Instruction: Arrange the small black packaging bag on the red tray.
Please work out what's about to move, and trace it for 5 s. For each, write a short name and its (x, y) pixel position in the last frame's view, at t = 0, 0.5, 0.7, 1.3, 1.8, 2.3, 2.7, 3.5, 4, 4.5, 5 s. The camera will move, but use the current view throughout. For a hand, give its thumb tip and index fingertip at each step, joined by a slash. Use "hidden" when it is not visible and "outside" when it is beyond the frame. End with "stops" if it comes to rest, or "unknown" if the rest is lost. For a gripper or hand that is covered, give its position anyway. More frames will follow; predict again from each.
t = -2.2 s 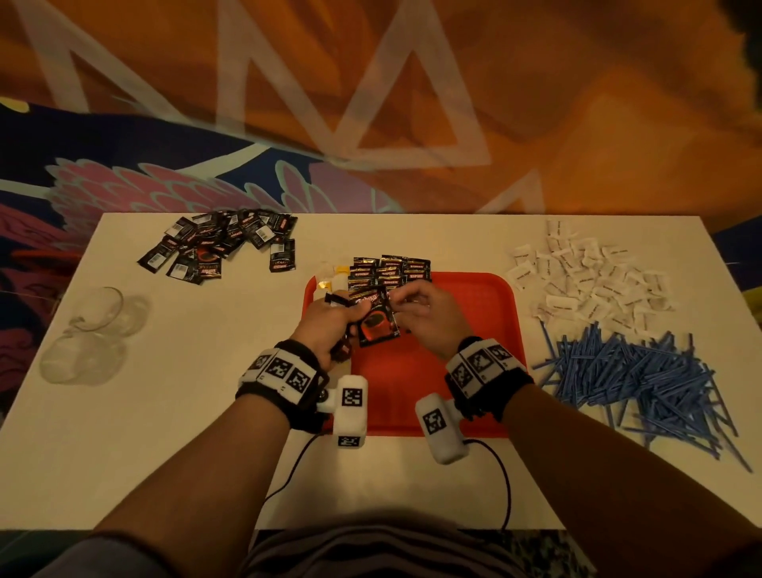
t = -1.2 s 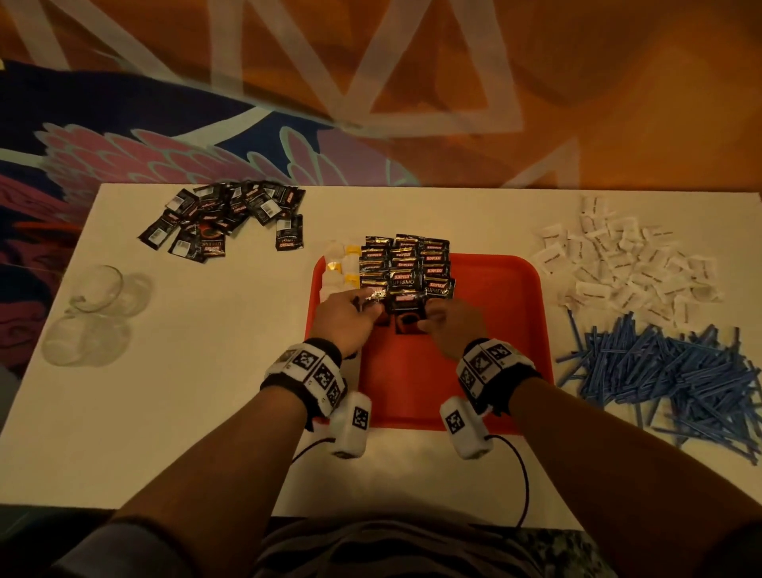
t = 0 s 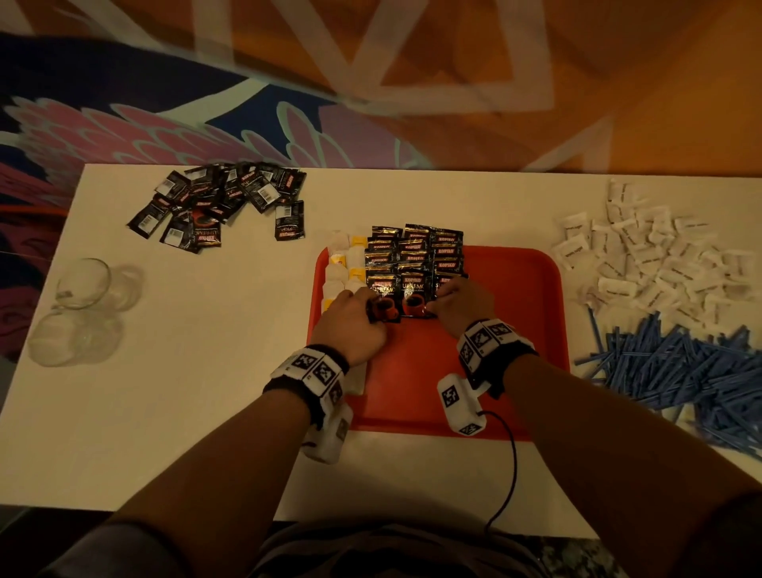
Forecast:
small black coffee sachet: hidden (400, 306) (436, 298) (469, 327) (462, 317) (444, 310) (456, 301) (449, 299) (445, 293) stops
small black coffee sachet: hidden hidden hidden hidden hidden hidden hidden hidden hidden (419, 288) (426, 321)
small bunch of black sachets: hidden (388, 337) (382, 313) (418, 331) (416, 317) (397, 307) hidden hidden (391, 326) (389, 323) (386, 320)
left hand: (380, 321)/(379, 294) (409, 307)/(406, 291) (412, 281)/(411, 305) (454, 296)/(454, 302) (452, 280)/(453, 293) (422, 277)/(428, 293) (404, 338)/(416, 297) (410, 354)/(422, 310) (398, 307)/(406, 298) (401, 268)/(403, 293) (426, 303)/(418, 296)
right hand: (428, 299)/(437, 293) (411, 320)/(415, 301) (437, 309)/(446, 297) (461, 329)/(459, 320) (460, 329)/(460, 321) (463, 317)/(460, 315) (462, 320)/(466, 317) (455, 304)/(467, 297) (459, 296)/(469, 292) (429, 313)/(441, 306) (438, 315)/(447, 308)

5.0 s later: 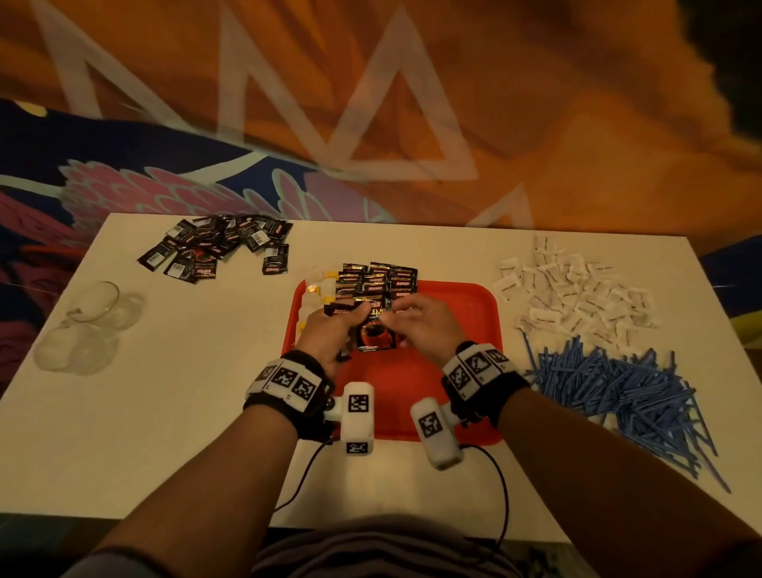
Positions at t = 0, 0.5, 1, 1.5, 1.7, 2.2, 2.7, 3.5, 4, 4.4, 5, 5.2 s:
small black coffee sachet: (374, 322) (363, 324) (348, 332) (334, 339) (352, 336) (352, 333) (350, 334) hidden hidden hidden (349, 328) (349, 328)
small black coffee sachet: hidden hidden hidden hidden hidden hidden hidden (366, 317) (375, 321) (375, 334) stops
small bunch of black sachets: (343, 322) (334, 307) (320, 317) (297, 317) (278, 323) (265, 331) (287, 333) hidden hidden hidden hidden hidden
left hand: (373, 306)/(370, 305) (360, 293)/(363, 298) (339, 294)/(339, 306) (310, 295)/(318, 322) (295, 311)/(296, 329) (282, 321)/(283, 335) (297, 321)/(309, 322) (359, 280)/(346, 298) (367, 300)/(371, 299) (354, 305)/(355, 313) (336, 357)/(352, 325) (337, 352)/(353, 323)
right hand: (382, 315)/(389, 310) (367, 327)/(368, 322) (357, 334)/(357, 329) (344, 336)/(347, 330) (359, 332)/(365, 330) (357, 332)/(365, 328) (359, 327)/(368, 326) (371, 329)/(372, 322) (381, 332)/(388, 325) (385, 344)/(392, 350) (383, 338)/(392, 333) (382, 337)/(393, 331)

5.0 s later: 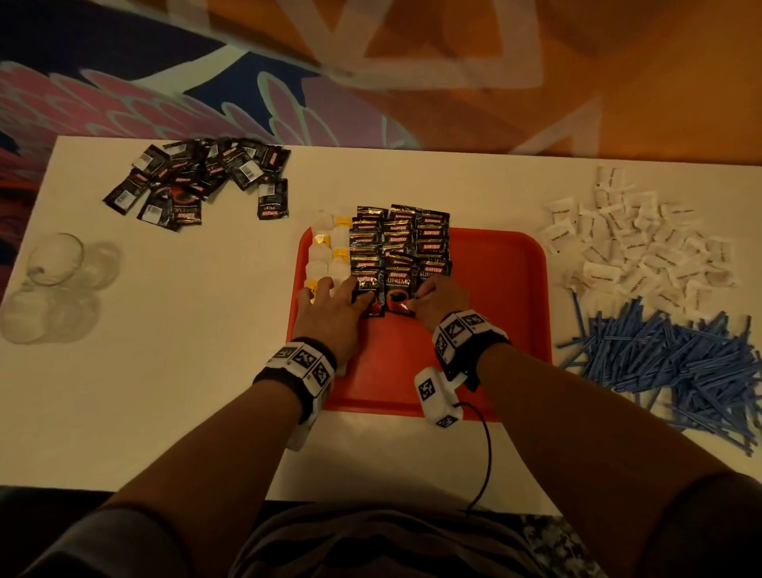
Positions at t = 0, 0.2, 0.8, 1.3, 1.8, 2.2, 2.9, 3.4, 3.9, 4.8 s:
large bunch of black sachets: (240, 166) (240, 166) (240, 166) (240, 166) (242, 173) (219, 254) (225, 271) (212, 266) (187, 263) (211, 293)
left hand: (354, 326)/(371, 286) (355, 320)/(372, 284) (356, 327)/(373, 284) (284, 253)/(277, 218) (275, 207)/(275, 161) (253, 284)/(251, 245) (221, 272)/(197, 254) (190, 257)/(187, 242) (148, 234)/(178, 241) (165, 272)/(213, 271)
right hand: (408, 301)/(419, 294) (407, 299)/(419, 292) (415, 299)/(419, 290) (352, 310)/(351, 305) (316, 299)/(310, 294) (261, 280)/(263, 279) (224, 277)/(242, 254) (185, 274)/(215, 249) (173, 266)/(178, 240) (202, 277)/(182, 245)

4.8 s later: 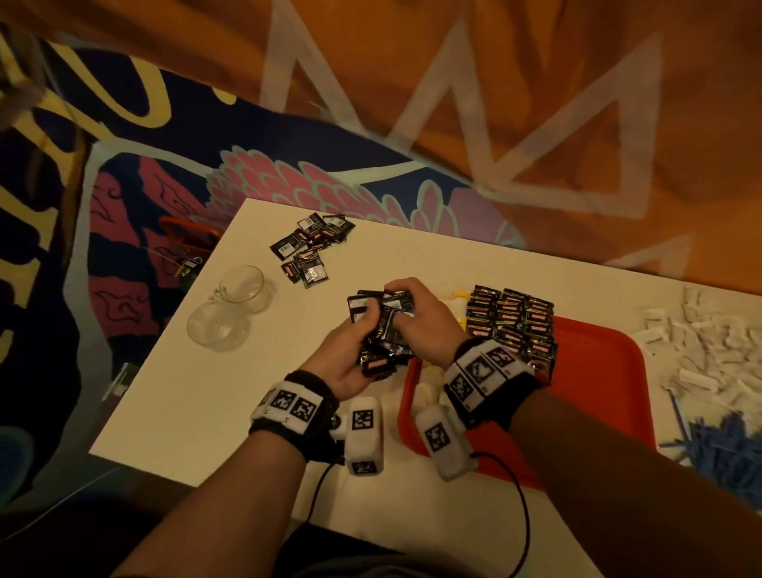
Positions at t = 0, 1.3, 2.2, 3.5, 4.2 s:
large bunch of black sachets: (382, 328) (592, 438) (568, 399) (525, 375) (500, 346)
left hand: (377, 303)/(397, 310) (623, 432)/(644, 401) (532, 341)/(608, 368) (550, 357)/(569, 340) (542, 341)/(538, 343)
right hand: (395, 313)/(385, 287) (580, 505)/(542, 382) (566, 458)/(557, 355) (513, 444)/(522, 300) (563, 345)/(585, 348)

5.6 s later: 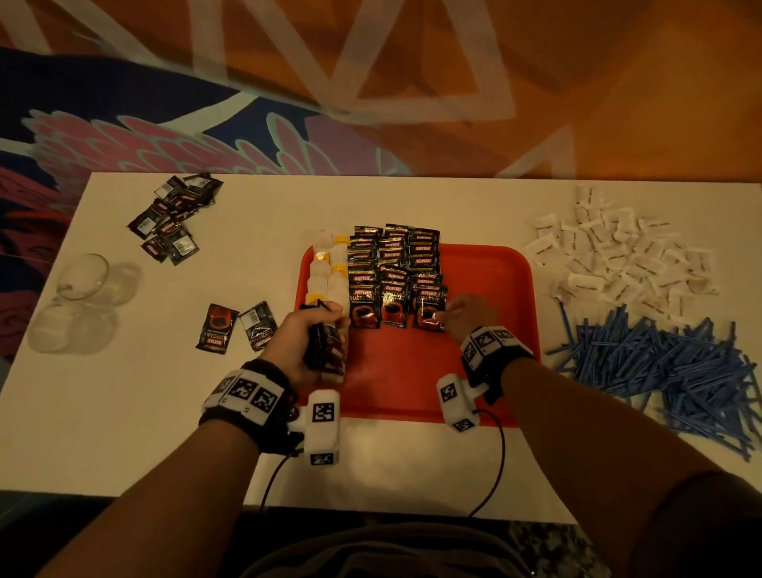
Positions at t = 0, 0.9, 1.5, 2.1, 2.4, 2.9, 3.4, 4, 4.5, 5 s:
large bunch of black sachets: (324, 341) (345, 333) (331, 334) (328, 333) (329, 344) (307, 354) (267, 373) (284, 365) (315, 355) (317, 329)
small black coffee sachet: hidden hidden (388, 273) (372, 298) (362, 314) (366, 333) (366, 318) stops
small black coffee sachet: hidden hidden hidden hidden hidden hidden hidden hidden (331, 317) (357, 297)
left hand: (344, 317)/(342, 313) (358, 318)/(363, 288) (348, 261)/(364, 297) (356, 277)/(359, 284) (348, 293)/(355, 302) (325, 311)/(325, 309) (288, 334)/(289, 336) (291, 354)/(302, 327) (333, 323)/(336, 311) (347, 294)/(345, 299)
right hand: (437, 312)/(445, 309) (425, 293)/(433, 298) (407, 278)/(398, 269) (376, 306)/(381, 305) (367, 324)/(374, 330) (379, 336)/(381, 345) (371, 323)/(381, 317) (375, 320)/(385, 316) (347, 332)/(349, 319) (394, 301)/(373, 295)

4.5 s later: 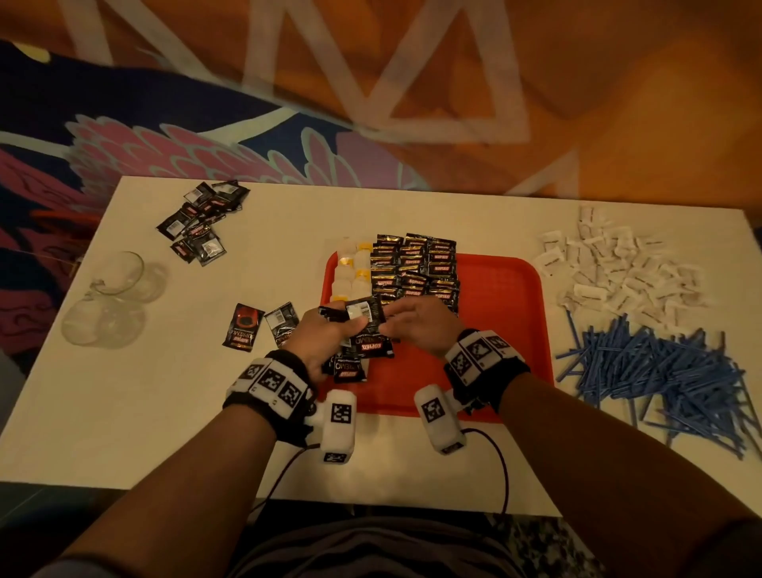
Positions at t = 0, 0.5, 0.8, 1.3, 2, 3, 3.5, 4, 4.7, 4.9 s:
large bunch of black sachets: (349, 350) (353, 325) (363, 319) (366, 313) hidden (379, 327) (381, 333) (397, 317) (400, 337) (388, 339)
small black coffee sachet: (367, 313) (394, 294) (398, 298) (414, 320) (412, 318) (416, 320) stops
small black coffee sachet: hidden hidden hidden hidden hidden (389, 309) (424, 291) (429, 311) (435, 331) (452, 325)
left hand: (367, 320)/(368, 310) (382, 293)/(379, 298) (385, 280)/(388, 282) (381, 306)/(385, 299) (378, 343)/(383, 308) (388, 310)/(389, 290) (397, 272)/(403, 303) (427, 289)/(430, 288) (416, 296)/(417, 312) (403, 306)/(406, 316)
right hand: (379, 329)/(380, 317) (426, 300)/(409, 293) (406, 309)/(406, 309) (424, 329)/(426, 329) (422, 325)/(430, 318) (407, 310)/(414, 307) (439, 298)/(430, 286) (439, 311)/(442, 302) (447, 329)/(447, 321) (465, 324)/(464, 321)

